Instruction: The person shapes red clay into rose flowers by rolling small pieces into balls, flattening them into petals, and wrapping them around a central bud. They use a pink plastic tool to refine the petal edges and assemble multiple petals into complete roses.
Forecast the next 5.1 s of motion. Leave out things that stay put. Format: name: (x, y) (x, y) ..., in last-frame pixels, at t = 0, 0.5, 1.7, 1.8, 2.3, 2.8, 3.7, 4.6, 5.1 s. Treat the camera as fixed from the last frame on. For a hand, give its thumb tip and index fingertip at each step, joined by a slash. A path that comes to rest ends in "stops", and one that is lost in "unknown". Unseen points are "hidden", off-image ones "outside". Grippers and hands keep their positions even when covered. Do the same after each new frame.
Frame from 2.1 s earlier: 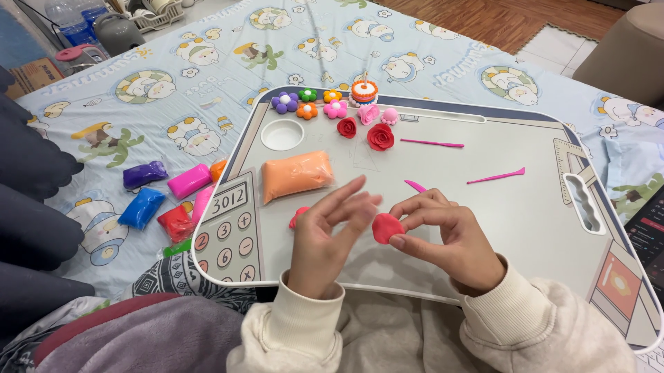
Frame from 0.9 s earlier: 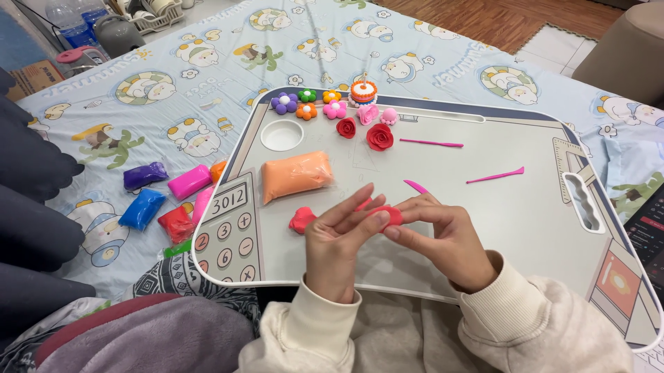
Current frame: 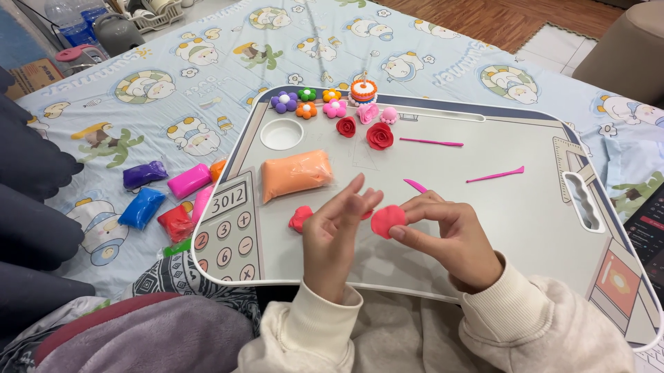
small red clay petal piece: (388, 222) (387, 234) (385, 218) (389, 217) (388, 222) (377, 208) (405, 237) (412, 229) (404, 225)
left hand: (368, 196)/(363, 176) (383, 215)/(376, 187) (379, 211)/(365, 185) (381, 211)/(364, 183) (379, 208)/(364, 180) (360, 200)/(357, 189) (425, 237)/(425, 227) (408, 227)/(397, 215) (389, 223)/(384, 203)
right hand: (390, 234)/(389, 227) (387, 246)/(390, 244) (386, 231)/(382, 223) (388, 226)/(387, 221) (390, 230)/(389, 226) (407, 208)/(406, 203) (418, 246)/(425, 239) (421, 239)/(404, 211) (403, 227)/(400, 213)

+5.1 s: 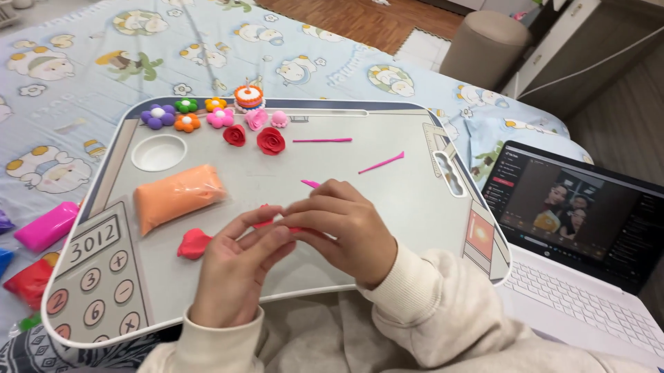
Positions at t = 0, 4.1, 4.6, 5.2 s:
small red clay petal piece: (294, 229) (278, 217) (284, 193) (292, 159)
left hand: (281, 230)/(276, 211) (231, 162)/(280, 141) unknown
right hand: (288, 233)/(283, 219) (232, 104)/(224, 96) (198, 122)/(207, 79) (333, 95)/(309, 69)

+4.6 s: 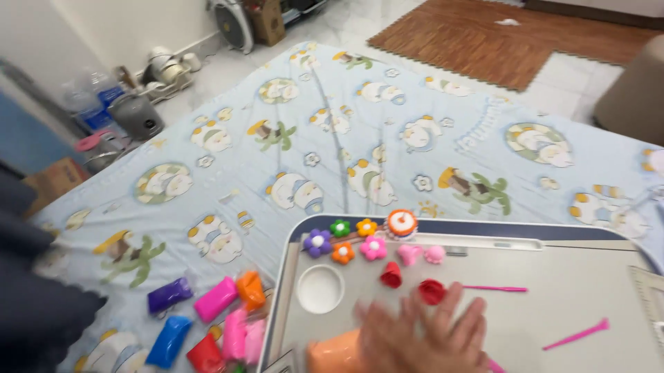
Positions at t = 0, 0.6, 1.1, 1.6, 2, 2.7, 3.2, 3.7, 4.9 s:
right hand: (372, 328)/(394, 300) outside/(526, 318) outside outside outside outside outside outside outside

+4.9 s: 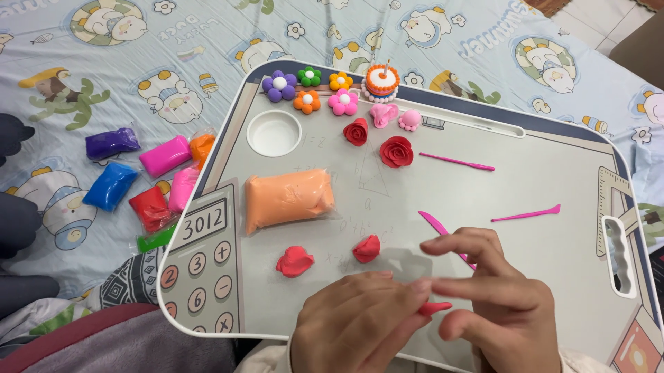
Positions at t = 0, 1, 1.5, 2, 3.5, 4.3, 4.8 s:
small red clay petal piece: (434, 308) (475, 287) (451, 249) (452, 263) (438, 270) (446, 244) (450, 250)
left hand: (433, 308)/(423, 286) (467, 291)/(463, 256) (435, 269)/(436, 190) (457, 261)/(454, 213) (440, 282)/(444, 213) (441, 256)/(434, 189) (438, 270)/(421, 186)
right hand: (442, 326)/(430, 285) (498, 320)/(468, 235) (452, 251)/(446, 246) (461, 274)/(445, 266) (442, 280)/(425, 266) (466, 281)/(450, 211) (454, 249)/(446, 247)

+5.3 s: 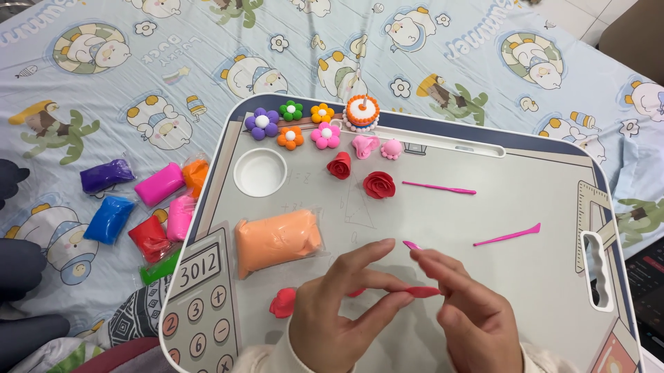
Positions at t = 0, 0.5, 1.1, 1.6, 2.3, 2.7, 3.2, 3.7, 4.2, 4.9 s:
small red clay petal piece: (421, 292) (420, 299) (409, 295) (408, 292) (407, 297) (423, 285) (419, 286) (411, 284) (408, 279) (414, 277)
left hand: (406, 293)/(386, 246) (396, 314)/(384, 253) (403, 301)/(388, 243) (414, 321)/(388, 242) (405, 313)/(399, 246) (423, 319)/(395, 238) (416, 292)/(400, 226) (413, 316)/(380, 224) (409, 291)/(378, 224) (410, 319)/(365, 215)
right hand: (441, 310)/(423, 260) (422, 301)/(414, 299) (423, 321)/(411, 261) (413, 289)/(406, 292) (406, 302)/(396, 290) (430, 275)/(419, 287) (454, 280)/(419, 251) (414, 285)/(410, 285) (431, 297)/(415, 232) (416, 269)/(410, 278)

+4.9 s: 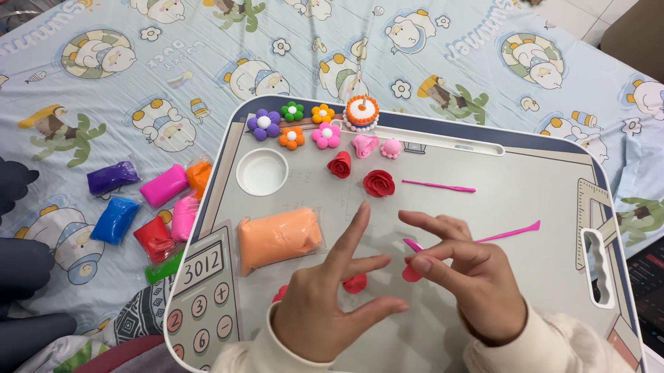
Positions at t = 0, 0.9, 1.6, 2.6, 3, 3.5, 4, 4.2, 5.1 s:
small red clay petal piece: (412, 271) (399, 284) (409, 280) (407, 263) (411, 268) (410, 266) (408, 261) (405, 259) (403, 257)
left hand: (407, 311)/(363, 210) (413, 299)/(378, 219) (425, 305)/(377, 205) (408, 263)/(367, 201) (427, 298)/(364, 191) (425, 284)/(372, 195) (428, 272)/(383, 194) (425, 265)/(379, 196) (398, 244)/(353, 194)
right hand: (414, 263)/(408, 272) (402, 281)/(399, 284) (415, 266)/(411, 276) (430, 253)/(410, 239) (418, 254)/(409, 262) (426, 250)/(412, 254) (439, 237)/(409, 247) (432, 251)/(408, 244) (416, 263)/(412, 258)

